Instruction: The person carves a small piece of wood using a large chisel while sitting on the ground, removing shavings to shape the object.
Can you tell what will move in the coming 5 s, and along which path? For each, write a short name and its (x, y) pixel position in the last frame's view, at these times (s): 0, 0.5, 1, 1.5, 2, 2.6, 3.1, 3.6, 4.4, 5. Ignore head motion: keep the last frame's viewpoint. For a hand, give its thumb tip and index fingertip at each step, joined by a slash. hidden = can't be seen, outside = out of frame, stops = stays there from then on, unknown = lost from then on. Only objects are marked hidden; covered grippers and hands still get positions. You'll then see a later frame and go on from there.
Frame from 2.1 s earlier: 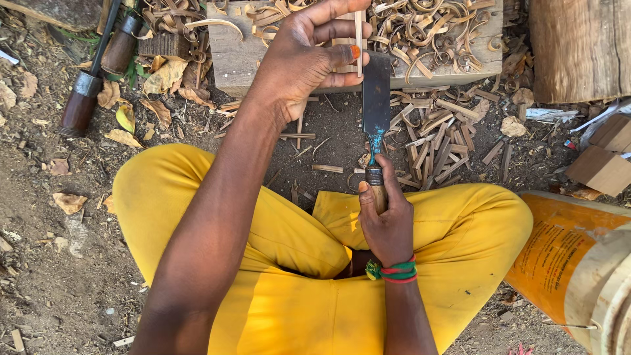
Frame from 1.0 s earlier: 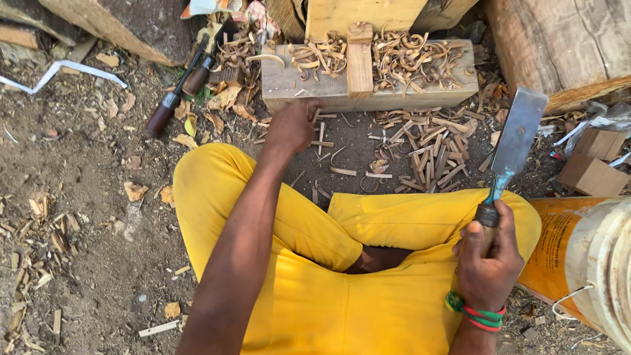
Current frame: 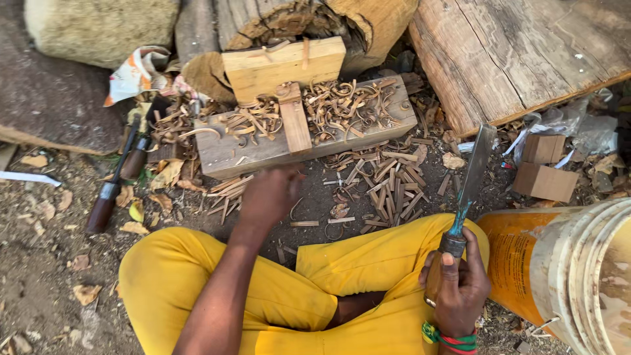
wide chisel with blue neck and wooden handle: (463, 205) (447, 203) (439, 198) (431, 194) (424, 198) (424, 190) (421, 193) (422, 194) (419, 197) (417, 196)
short flat wood piece: hidden hidden (375, 204) (321, 167) (362, 207) hidden hidden hidden hidden hidden
left hand: (301, 179)/(301, 172) (358, 206)/(368, 200) (360, 199)/(367, 187) (308, 158)/(313, 148) (352, 194)/(353, 188) (356, 213)/(363, 206) (350, 214)/(360, 203) (294, 125)/(297, 117) (287, 130)/(290, 116) (268, 111)/(274, 103)
right hand: (446, 252)/(457, 227) (430, 246)/(446, 222) (424, 243)/(440, 219) (420, 240)/(435, 217) (415, 241)/(430, 218) (414, 237)/(429, 214) (414, 239)/(429, 216) (414, 241)/(429, 217) (412, 242)/(427, 218) (409, 243)/(425, 220)

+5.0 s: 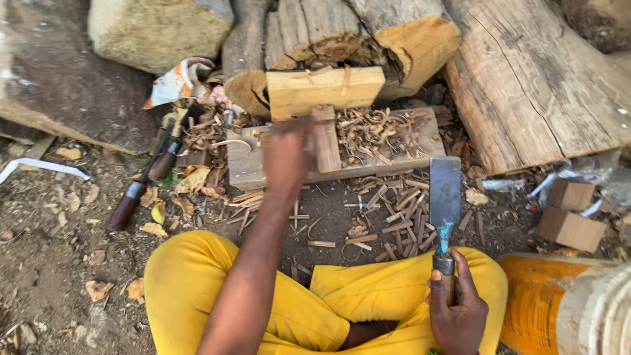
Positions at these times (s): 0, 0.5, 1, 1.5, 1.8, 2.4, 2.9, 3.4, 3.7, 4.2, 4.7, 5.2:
wide chisel with blue neck and wooden handle: (445, 227) (446, 225) (445, 224) (439, 229) (442, 228) (440, 226) (437, 227) (360, 213) (346, 213) (339, 210) (339, 210) (344, 208)
left hand: (305, 129)/(311, 122) (302, 142)/(303, 120) (317, 137)/(315, 135) (324, 155)/(324, 123) (324, 152)/(330, 134) (330, 154)/(329, 139) (317, 159)/(326, 153) (314, 160)/(325, 150) (317, 165)/(324, 145) stops
right hand: (434, 274)/(452, 252) (435, 271)/(453, 250) (436, 271)/(453, 250) (431, 274)/(446, 253) (433, 274)/(449, 253) (433, 273)/(449, 252) (432, 273)/(447, 253) (356, 267)/(372, 234) (345, 262)/(357, 229) (337, 257)/(348, 229) (336, 255)/(346, 228) (345, 250)/(352, 229)

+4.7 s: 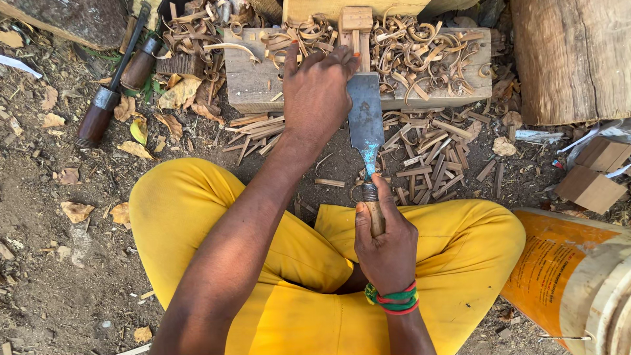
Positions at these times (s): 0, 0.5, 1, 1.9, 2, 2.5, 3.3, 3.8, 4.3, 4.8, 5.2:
wide chisel with blue neck and wooden handle: (368, 150) (371, 146) (379, 142) (366, 123) (363, 108) (375, 116) (372, 148) stops
left hand: (331, 82)/(354, 63) (332, 87)/(353, 63) (334, 84)/(352, 56) (405, 115)/(432, 112) (405, 112)/(431, 107) (324, 57)/(352, 36) (343, 78)/(357, 57) stops
right hand: (358, 203)/(374, 174) (367, 197)/(378, 174) (380, 192)/(388, 170) (360, 175)/(373, 146) (356, 159)/(363, 150) (368, 177)/(376, 142) (366, 200)/(379, 175) (364, 199)/(377, 172) (363, 199)/(376, 173) (362, 196)/(374, 168) (364, 200)/(376, 174)

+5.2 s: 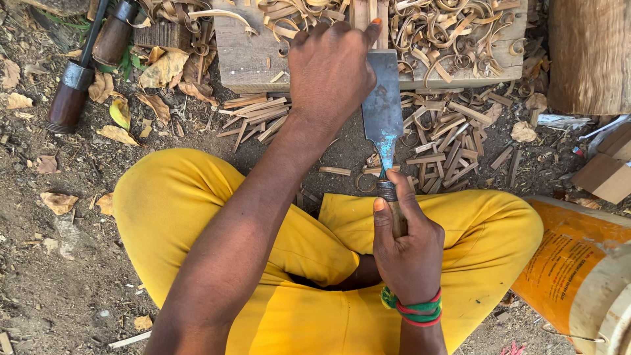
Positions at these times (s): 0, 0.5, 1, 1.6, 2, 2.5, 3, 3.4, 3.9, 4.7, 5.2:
wide chisel with blue neck and wooden handle: (385, 140) (385, 139) (391, 137) (383, 134) (377, 94) (383, 96) (422, 132) (413, 144) (406, 146) (388, 149) (390, 147)
left hand: (350, 55)/(371, 24) (353, 55)/(371, 22) (350, 53)/(370, 19) (383, 124)/(382, 99) (377, 72)/(377, 55) (329, 15)/outside (308, 4)/outside (366, 55)/(371, 31) (361, 59)/(372, 36) (364, 54)/(370, 27) (343, 54)/(369, 28)
right hand: (377, 200)/(391, 170) (377, 199)/(391, 171) (388, 192)/(397, 168) (379, 191)/(394, 164) (372, 145)/(384, 112) (376, 147)/(388, 117) (410, 187)/(420, 158) (390, 205)/(413, 170) (386, 207)/(405, 172) (375, 210)/(397, 175) (378, 201)/(397, 172)

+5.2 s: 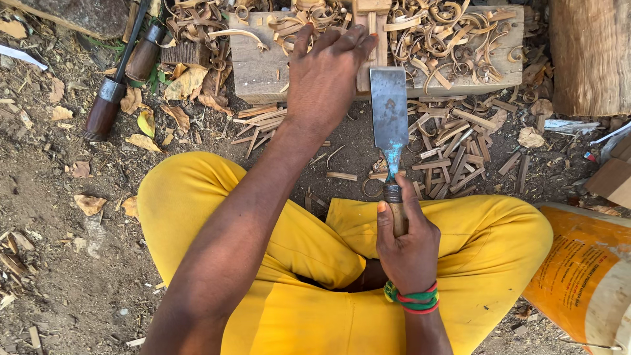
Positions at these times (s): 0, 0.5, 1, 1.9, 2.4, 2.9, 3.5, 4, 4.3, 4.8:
wide chisel with blue neck and wooden handle: (391, 150) (379, 144) (377, 143) (376, 144) (375, 146) (375, 143) (372, 109) (426, 128) (402, 148) (382, 146)
left hand: (346, 66)/(370, 41) (339, 69)/(369, 41) (344, 66)/(369, 41) (346, 68)/(370, 40) (346, 66)/(370, 43) (344, 65)/(367, 37) (373, 101)/(372, 81) (325, 33)/(344, 9) (346, 63)/(368, 38) (348, 66)/(369, 47)
right hand: (380, 203)/(399, 174) (372, 199)/(387, 170) (371, 198)/(382, 168) (371, 199)/(386, 170) (370, 198)/(384, 171) (370, 195)/(379, 168) (361, 163)/(372, 154) (406, 175)/(416, 145) (390, 205)/(407, 174) (375, 199)/(389, 172)

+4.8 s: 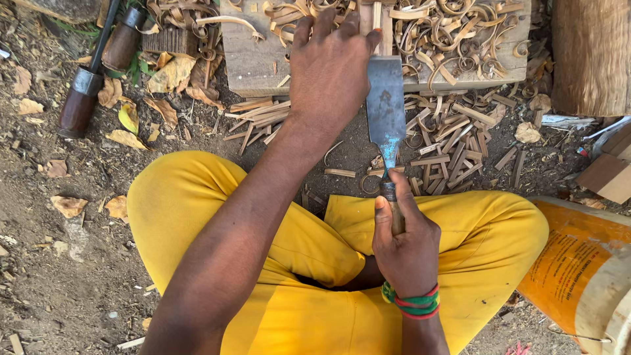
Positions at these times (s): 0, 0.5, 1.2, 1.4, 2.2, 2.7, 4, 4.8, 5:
wide chisel with blue neck and wooden handle: (387, 143) (388, 141) (379, 127) (378, 112) (427, 148) (400, 146) (387, 142) (388, 139) (394, 137)
left hand: (351, 55)/(374, 35) (348, 58)/(371, 35) (379, 109)/(380, 77) (382, 91)/(380, 70) (354, 59)/(377, 40) (364, 58)/(369, 39) (343, 59)/(376, 35) (342, 58)/(373, 34) (345, 60)/(370, 31)
right hand: (379, 198)/(394, 170) (379, 197)/(393, 169) (371, 186)/(383, 154) (367, 165)/(383, 131) (408, 201)/(420, 173) (392, 199)/(405, 175) (381, 200)/(396, 172) (382, 196)/(395, 169) (392, 192)/(401, 167)

